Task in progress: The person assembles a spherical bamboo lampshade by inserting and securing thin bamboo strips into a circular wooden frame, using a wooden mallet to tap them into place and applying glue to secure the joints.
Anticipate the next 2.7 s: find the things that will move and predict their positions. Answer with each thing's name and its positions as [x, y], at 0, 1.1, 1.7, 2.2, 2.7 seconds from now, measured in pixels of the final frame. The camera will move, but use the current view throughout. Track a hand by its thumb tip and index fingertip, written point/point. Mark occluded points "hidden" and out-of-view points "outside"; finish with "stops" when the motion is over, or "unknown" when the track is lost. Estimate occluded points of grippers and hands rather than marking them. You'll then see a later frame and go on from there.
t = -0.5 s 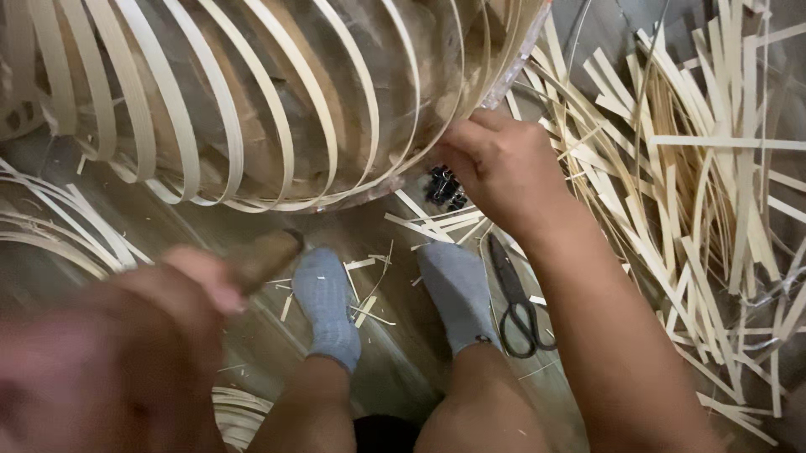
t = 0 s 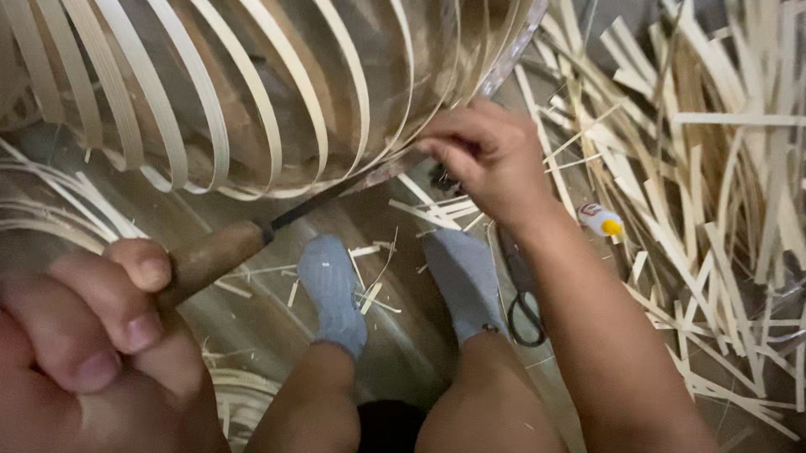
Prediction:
wooden-handled knife: [214, 258] [337, 213] [560, 105] [671, 165] [641, 154]
left hand: [139, 275]/[116, 333] [408, 251]/[417, 209] [362, 232]/[381, 190] [384, 219]/[410, 166] [377, 217]/[408, 166]
right hand: [424, 147]/[423, 137] [413, 215]/[440, 164] [583, 112]/[569, 84] [573, 162]/[580, 142] [526, 157]/[545, 135]

